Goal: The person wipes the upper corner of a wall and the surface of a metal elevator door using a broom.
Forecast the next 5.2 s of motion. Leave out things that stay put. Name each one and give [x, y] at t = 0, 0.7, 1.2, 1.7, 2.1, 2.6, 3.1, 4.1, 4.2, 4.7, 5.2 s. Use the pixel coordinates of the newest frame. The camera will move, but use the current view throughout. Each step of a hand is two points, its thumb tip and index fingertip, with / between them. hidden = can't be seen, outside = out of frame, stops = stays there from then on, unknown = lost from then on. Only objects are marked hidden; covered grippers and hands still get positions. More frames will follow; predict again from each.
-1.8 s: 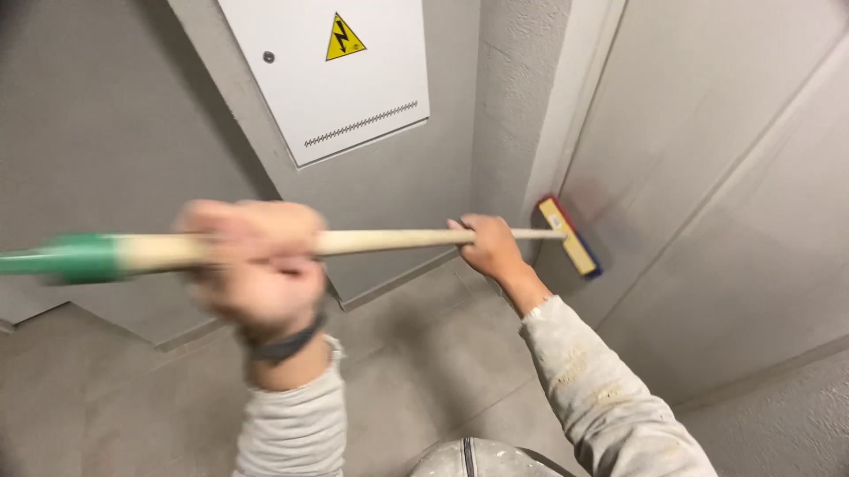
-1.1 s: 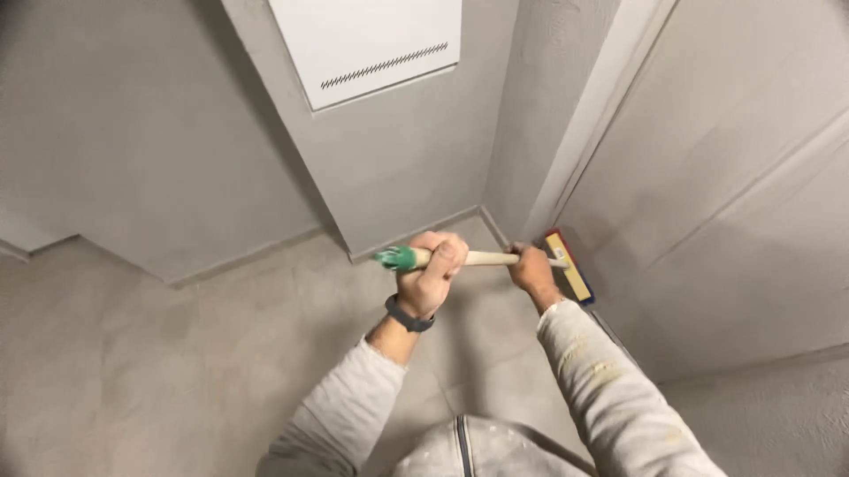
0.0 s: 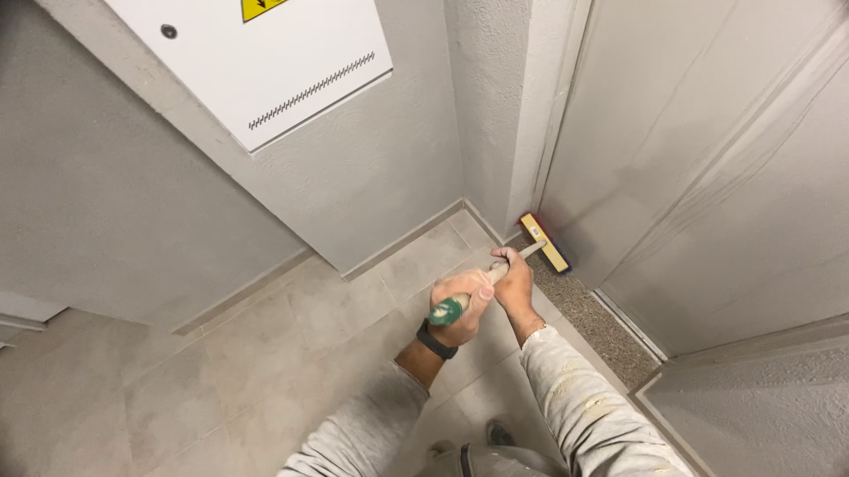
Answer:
wooden-handled broom with red and blue bristles: [499, 272] [497, 273] [471, 271] [369, 306] [369, 318] [349, 358] [408, 322] [348, 313] [364, 297] [286, 315] [227, 389]
left hand: [489, 282]/[485, 295] [496, 285]/[495, 289] [441, 260]/[449, 260] [154, 394]/[218, 372] [252, 393]/[279, 381] outside/[200, 446] [301, 377]/[313, 372] [132, 403]/[180, 391] [218, 350]/[235, 356] outside/[78, 418] outside
right hand: [483, 270]/[494, 255] [480, 273]/[487, 266] [466, 269]/[474, 274] [385, 266]/[409, 284] [397, 282]/[416, 292] [396, 296]/[416, 312] [432, 283]/[445, 296] [383, 256]/[410, 275] [396, 255]/[416, 270] [342, 246]/[367, 272] [296, 302]/[326, 319]

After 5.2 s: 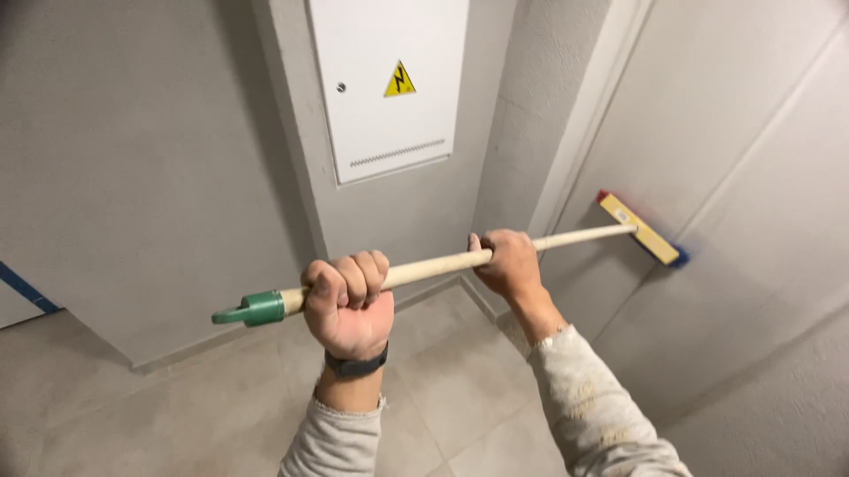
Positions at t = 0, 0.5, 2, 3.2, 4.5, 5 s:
wooden-handled broom with red and blue bristles: [464, 261] [463, 286] [448, 273] [619, 160] [611, 135] [617, 81]
left hand: [327, 278]/[336, 301] [285, 362]/[305, 364] [349, 306]/[324, 262] [512, 274]/[512, 256] [537, 197]/[552, 171] [545, 164]/[556, 136]
right hand: [470, 236]/[485, 255] [472, 241]/[483, 261] [506, 236]/[492, 244] [600, 166]/[594, 162] [571, 181]/[580, 153] [565, 140]/[570, 123]

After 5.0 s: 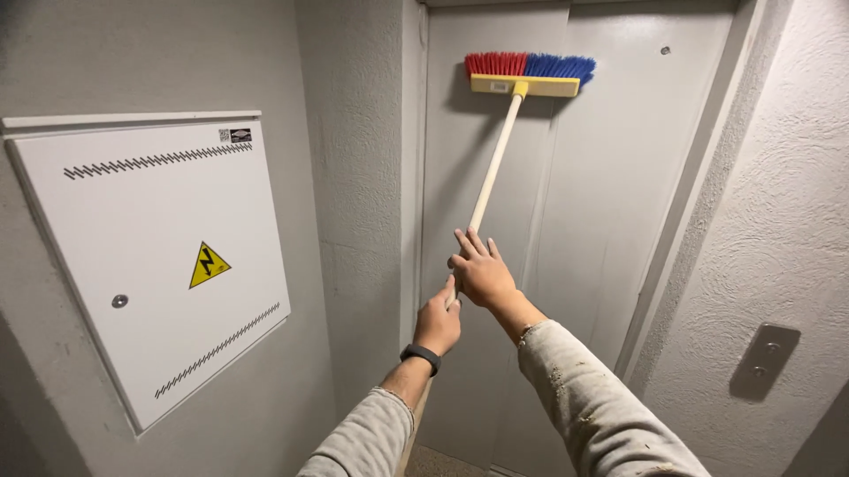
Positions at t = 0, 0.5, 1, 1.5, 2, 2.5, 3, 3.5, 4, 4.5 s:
wooden-handled broom with red and blue bristles: [475, 223] [454, 274] [442, 288] [441, 269] [499, 251] [562, 325] [614, 270] [583, 365] [616, 275] [640, 274]
left hand: [457, 303]/[450, 277] [435, 354]/[428, 331] [422, 362]/[418, 339] [429, 345]/[422, 320] [473, 331]/[470, 302] [531, 401]/[530, 371] [583, 349]/[576, 319] [554, 447]/[549, 414] [586, 361]/[578, 328] [622, 362]/[610, 328]
right hand: [456, 277]/[452, 262] [437, 330]/[440, 319] [425, 344]/[428, 336] [421, 320]/[430, 312] [467, 300]/[480, 296] [532, 368]/[536, 360] [577, 319]/[585, 308] [550, 415]/[553, 403] [581, 324]/[588, 314] [605, 324]/[620, 315]

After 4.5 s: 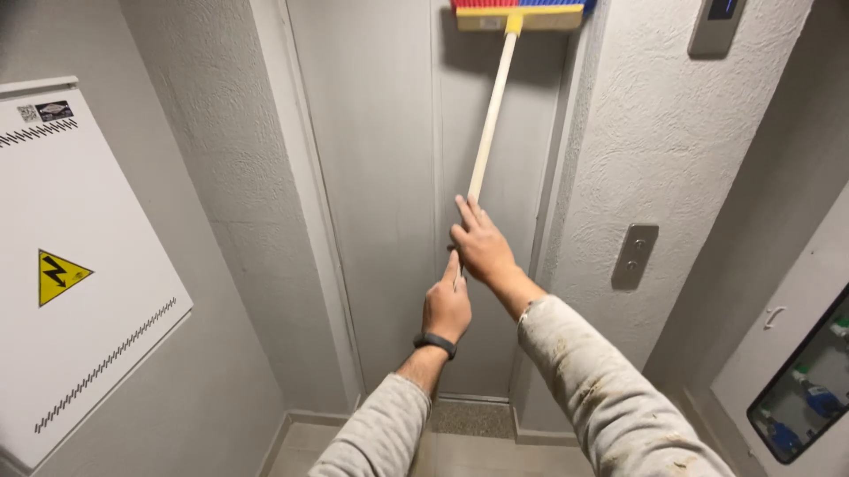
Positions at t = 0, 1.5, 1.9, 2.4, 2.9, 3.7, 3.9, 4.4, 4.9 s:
wooden-handled broom with red and blue bristles: [474, 193] [563, 106] [515, 189] [466, 310] [454, 336] [459, 398] [441, 416] [365, 451] [438, 393]
left hand: [463, 279]/[453, 250] [550, 210]/[540, 171] [501, 280]/[494, 245] [455, 394]/[450, 361] [450, 421]/[441, 389] outside/[443, 444] [410, 474]/[411, 460] [314, 403]/[312, 393] [336, 451]/[341, 468]
right hand: [450, 247]/[461, 236] [528, 172]/[539, 162] [485, 242]/[494, 232] [443, 357]/[449, 349] [440, 382]/[446, 374] [443, 448]/[445, 433] [419, 453]/[420, 439] [417, 473]/[410, 467] [444, 378]/[437, 372]

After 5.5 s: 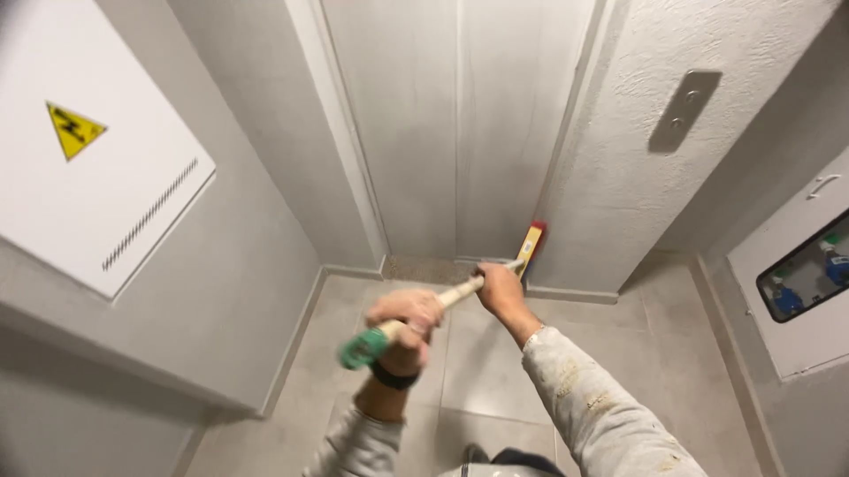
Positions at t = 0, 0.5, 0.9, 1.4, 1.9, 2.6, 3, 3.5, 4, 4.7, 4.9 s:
wooden-handled broom with red and blue bristles: [464, 289] [460, 246] [510, 217] [520, 213] [528, 208] [488, 214] [491, 238] [509, 208] [507, 200] [506, 208] [506, 194]
left hand: [425, 317]/[426, 330] [384, 270]/[387, 287] [503, 193]/[502, 205] [509, 175]/[507, 188] [533, 162]/[526, 174] [496, 169]/[500, 185] [493, 214]/[502, 229] [517, 186]/[524, 200] [516, 160]/[522, 180] [515, 170]/[521, 184] [521, 160]/[527, 169]
right hand: [471, 280]/[478, 282] [454, 244]/[465, 249] [501, 244]/[506, 225] [513, 237]/[514, 229] [518, 232]/[515, 236] [470, 249]/[471, 248] [475, 259]/[487, 260] [488, 228]/[495, 230] [489, 223]/[488, 226] [487, 226]/[492, 229] [484, 215]/[490, 218]

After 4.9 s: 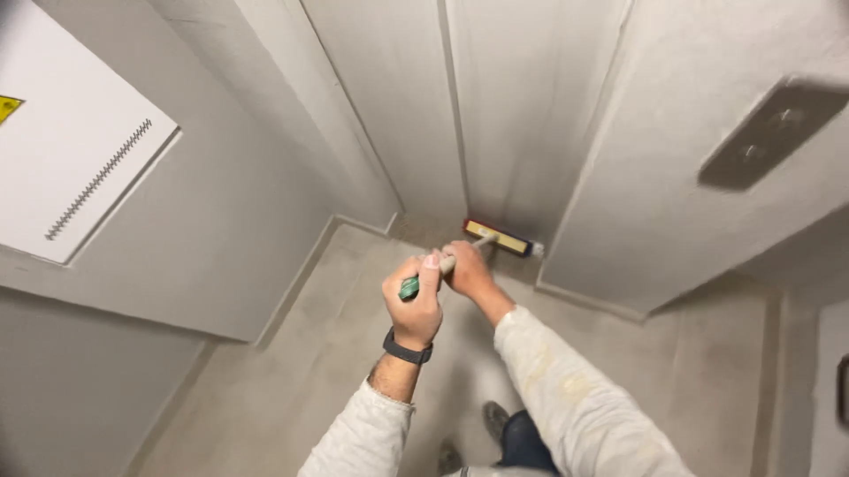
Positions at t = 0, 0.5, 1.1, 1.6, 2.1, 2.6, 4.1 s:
wooden-handled broom with red and blue bristles: [447, 262] [493, 232] [502, 237] [490, 248] [480, 312] [442, 369] [551, 412]
left hand: [434, 259]/[447, 268] [480, 206]/[488, 230] [503, 221]/[506, 243] [485, 242]/[497, 263] [506, 278]/[502, 301] [393, 356]/[420, 393] [680, 401]/[678, 445]
right hand: [438, 260]/[447, 264] [479, 236]/[481, 240] [483, 245]/[488, 247] [475, 263]/[478, 261] [444, 309]/[439, 306] [427, 360]/[428, 351] [489, 409]/[479, 422]

